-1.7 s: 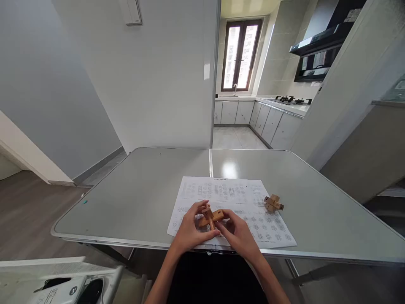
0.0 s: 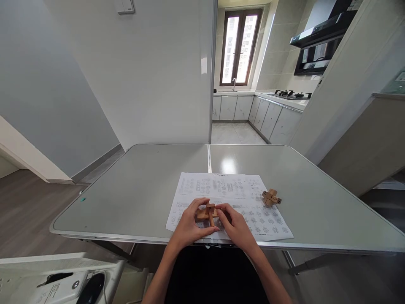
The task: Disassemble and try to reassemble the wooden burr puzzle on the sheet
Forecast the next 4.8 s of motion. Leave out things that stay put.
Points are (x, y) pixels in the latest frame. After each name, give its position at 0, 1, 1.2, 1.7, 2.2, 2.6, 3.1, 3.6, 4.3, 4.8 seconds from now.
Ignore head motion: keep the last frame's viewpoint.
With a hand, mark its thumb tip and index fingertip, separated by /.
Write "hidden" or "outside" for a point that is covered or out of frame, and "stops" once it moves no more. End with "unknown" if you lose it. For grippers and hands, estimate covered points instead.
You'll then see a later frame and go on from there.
left hand: (219, 228)/(212, 202) (210, 213)/(218, 209) (210, 213)/(216, 209) (209, 210)/(207, 217) (206, 208)/(202, 216) (205, 207)/(202, 215) (205, 207)/(200, 214) (204, 206)/(202, 214) (205, 207)/(206, 217) (206, 207)/(205, 218)
right hand: (218, 209)/(214, 211) (217, 218)/(214, 206) (218, 218)/(215, 206) (220, 217)/(217, 206) (230, 206)/(226, 207) (229, 206)/(224, 209) (222, 208)/(220, 205) (220, 209)/(220, 206) (207, 230)/(215, 195) (213, 228)/(213, 201)

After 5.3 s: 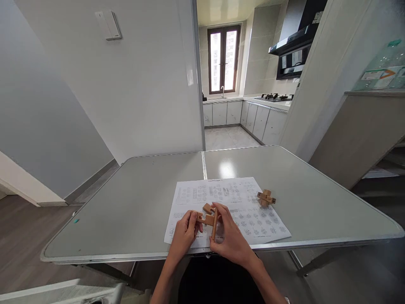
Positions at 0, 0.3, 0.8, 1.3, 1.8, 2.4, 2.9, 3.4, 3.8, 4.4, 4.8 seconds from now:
reddish flat-plank wooden burr puzzle: (209, 221) (206, 215) (207, 216) (206, 215) (205, 219) (209, 220) (205, 208) (184, 192) stops
light brown square-bar wooden burr puzzle: (266, 198) (266, 198) (266, 198) (266, 198) (266, 198) (266, 198) (266, 198) (266, 198) (266, 198) (262, 197) (246, 197)
left hand: (198, 212)/(200, 224) (187, 207)/(191, 217) (198, 212)/(196, 214) (197, 211)/(192, 203) (203, 216)/(199, 208) (218, 233)/(221, 220) (216, 220)/(218, 210) (194, 197)/(194, 190) (193, 198)/(189, 186) (194, 197)/(189, 186) (198, 200)/(203, 195)
right hand: (214, 239)/(211, 205) (228, 219)/(225, 201) (228, 213)/(222, 203) (223, 216)/(216, 209) (228, 208)/(224, 201) (228, 208)/(224, 202) (228, 208)/(226, 200) (225, 210)/(223, 203) (227, 209)/(225, 203) (249, 202)/(250, 195) (243, 201)/(243, 202)

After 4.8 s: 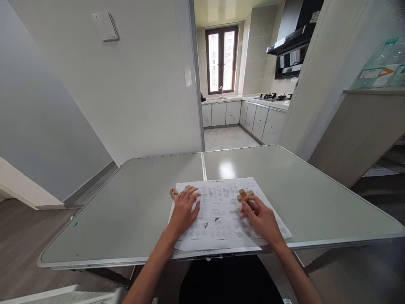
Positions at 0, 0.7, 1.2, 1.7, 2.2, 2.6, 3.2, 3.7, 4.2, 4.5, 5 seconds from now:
light brown square-bar wooden burr puzzle: (246, 198) (219, 203) (220, 206) (220, 209) (218, 207) (218, 207) (219, 207) (223, 212) (221, 210) stops
left hand: (197, 202)/(202, 197) (222, 211)/(219, 197) (221, 217)/(220, 197) (224, 222)/(219, 198) (222, 216)/(217, 193) (222, 218)/(217, 194) (223, 218)/(218, 195) (223, 222)/(227, 202) (222, 221)/(223, 201) (223, 221)/(224, 201) (220, 218)/(219, 198)
right hand: (243, 203)/(243, 204) (226, 210)/(225, 198) (226, 207)/(223, 205) (227, 208)/(224, 209) (226, 210)/(224, 206) (227, 210)/(224, 207) (226, 209)/(225, 199) (225, 210)/(223, 201) (226, 209)/(223, 201) (227, 207)/(224, 202) (227, 206)/(223, 208)

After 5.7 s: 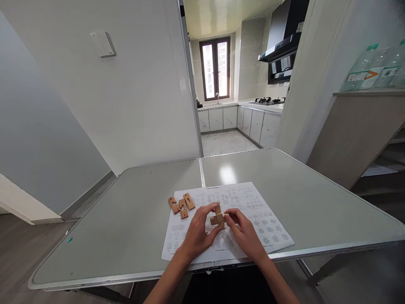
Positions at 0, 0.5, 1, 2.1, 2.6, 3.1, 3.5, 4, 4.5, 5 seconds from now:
left hand: (220, 228)/(217, 206) (223, 228)/(222, 208) (220, 230)/(220, 207) (223, 234)/(217, 207) (225, 235)/(215, 205) (220, 230)/(218, 212) (218, 221)/(215, 210) (212, 214)/(212, 207) (217, 219)/(217, 212) (217, 220)/(217, 218)
right hand: (226, 215)/(223, 217) (223, 219)/(222, 209) (220, 226)/(225, 209) (223, 219)/(220, 216) (223, 222)/(219, 211) (218, 227)/(220, 212) (227, 214)/(232, 205) (226, 222)/(225, 211) (221, 219)/(218, 216) (221, 220)/(221, 222)

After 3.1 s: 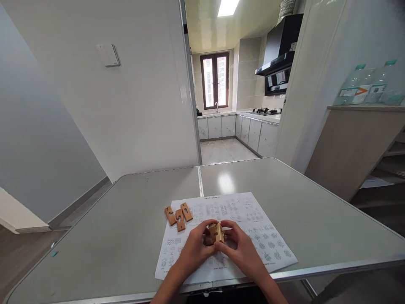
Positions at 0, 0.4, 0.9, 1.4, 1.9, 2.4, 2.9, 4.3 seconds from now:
light brown square-bar wooden burr puzzle: (216, 233) (215, 230) (214, 230) (217, 232) (217, 233) (220, 234) (225, 230) (217, 231)
left hand: (220, 245)/(218, 224) (218, 235)/(215, 222) (212, 227)/(212, 219) (217, 232)/(217, 224) (216, 234)/(217, 231) (223, 245)/(224, 239) (223, 249)/(228, 252) (212, 227)/(211, 225)
right hand: (218, 242)/(219, 225) (227, 227)/(233, 217) (227, 236)/(225, 223) (221, 233)/(217, 229) (221, 234)/(221, 235) (226, 229)/(226, 232) (232, 225)/(232, 229) (231, 232)/(222, 221)

